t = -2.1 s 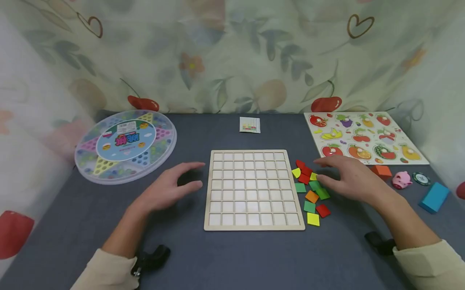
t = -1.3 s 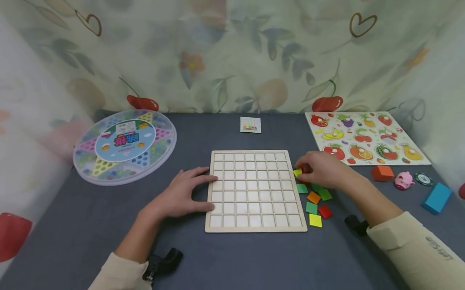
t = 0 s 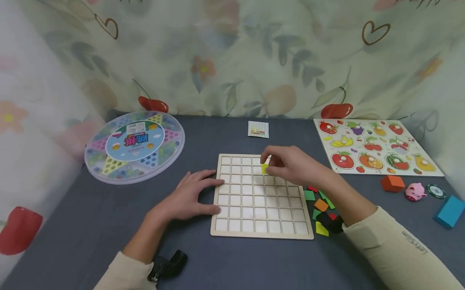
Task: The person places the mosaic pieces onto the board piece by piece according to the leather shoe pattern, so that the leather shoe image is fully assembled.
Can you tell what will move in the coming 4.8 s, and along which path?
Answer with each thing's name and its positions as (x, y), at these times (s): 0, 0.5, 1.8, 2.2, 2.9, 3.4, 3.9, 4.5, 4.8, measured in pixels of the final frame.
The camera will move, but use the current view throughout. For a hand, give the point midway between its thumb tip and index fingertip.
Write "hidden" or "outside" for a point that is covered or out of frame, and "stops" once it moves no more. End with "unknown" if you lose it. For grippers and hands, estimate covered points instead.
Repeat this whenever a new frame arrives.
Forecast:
yellow quarter-round tile: (264, 168) (237, 184) (236, 190) stops
right hand: (263, 168) (236, 182) (236, 188) (239, 188) (277, 181) (315, 181) (319, 183) (316, 185) (315, 187)

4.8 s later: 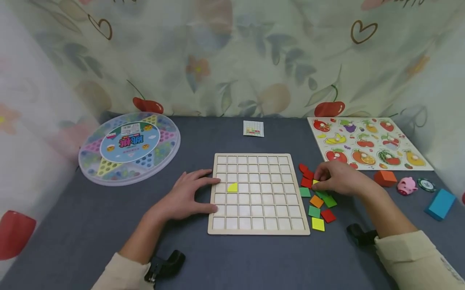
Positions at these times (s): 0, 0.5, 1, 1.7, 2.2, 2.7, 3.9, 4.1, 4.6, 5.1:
yellow quarter-round tile: (315, 182) (317, 174) (287, 167) (258, 186) (255, 189) stops
right hand: (310, 184) (310, 174) (280, 176) (257, 184) (251, 185) (254, 186) (286, 186) (297, 195) (311, 220) (312, 220)

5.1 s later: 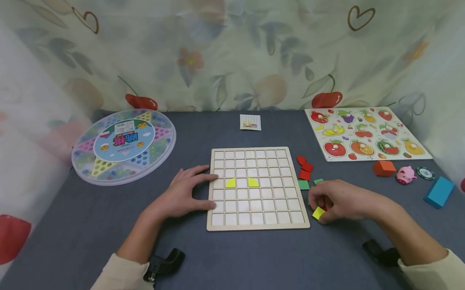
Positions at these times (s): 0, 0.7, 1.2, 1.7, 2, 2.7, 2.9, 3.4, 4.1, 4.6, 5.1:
yellow square tile: (318, 213) (285, 185) (252, 189) (242, 195) stops
orange square tile: (315, 195) (315, 195) (315, 195) (315, 195) (315, 195) (315, 195) (315, 195) (315, 195) (315, 192) (315, 184) (273, 175)
right hand: (312, 214) (279, 185) (250, 185) (242, 189) (242, 190) (252, 185) (264, 184) (293, 187) (308, 192) (307, 183) (269, 174)

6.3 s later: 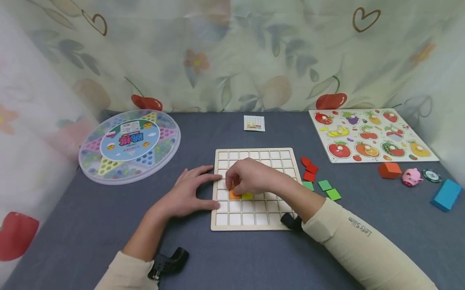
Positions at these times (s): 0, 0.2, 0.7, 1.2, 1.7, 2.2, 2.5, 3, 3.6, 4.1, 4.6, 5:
green square tile: (308, 186) (308, 186) (308, 186) (308, 186) (307, 186) (309, 184) (298, 178) (256, 185) (234, 205) stops
right hand: (232, 191) (232, 189) (251, 181) (289, 179) (301, 185) (304, 182) (293, 176) (257, 183) (234, 201) (234, 202) (247, 199) (271, 195)

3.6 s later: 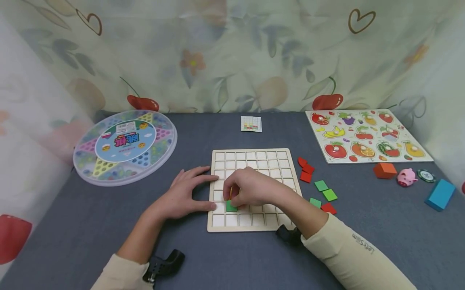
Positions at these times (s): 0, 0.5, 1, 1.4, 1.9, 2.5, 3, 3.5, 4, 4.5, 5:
red square tile: (329, 209) (329, 209) (329, 209) (329, 209) (329, 209) (328, 209) (327, 205) (290, 193) (248, 203) (244, 206) (244, 209)
right hand: (231, 202) (231, 203) (244, 200) (268, 196) (305, 196) (322, 208) (320, 200) (285, 191) (247, 198) (242, 201) (244, 205)

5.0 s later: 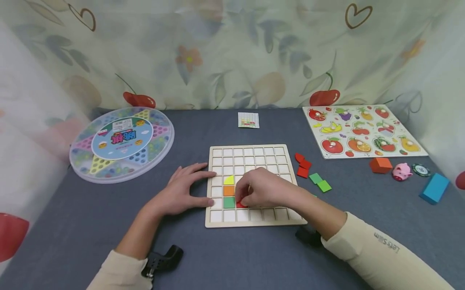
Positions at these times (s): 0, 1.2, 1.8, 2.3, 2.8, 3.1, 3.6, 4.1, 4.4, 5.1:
red square tile: (303, 172) hidden (302, 172) (299, 170) (276, 175) (267, 181) (256, 195) (254, 202) stops
right hand: (242, 201) (287, 174) (297, 172) (293, 169) (274, 172) (265, 178) (254, 191) (254, 197) (254, 199) (257, 194)

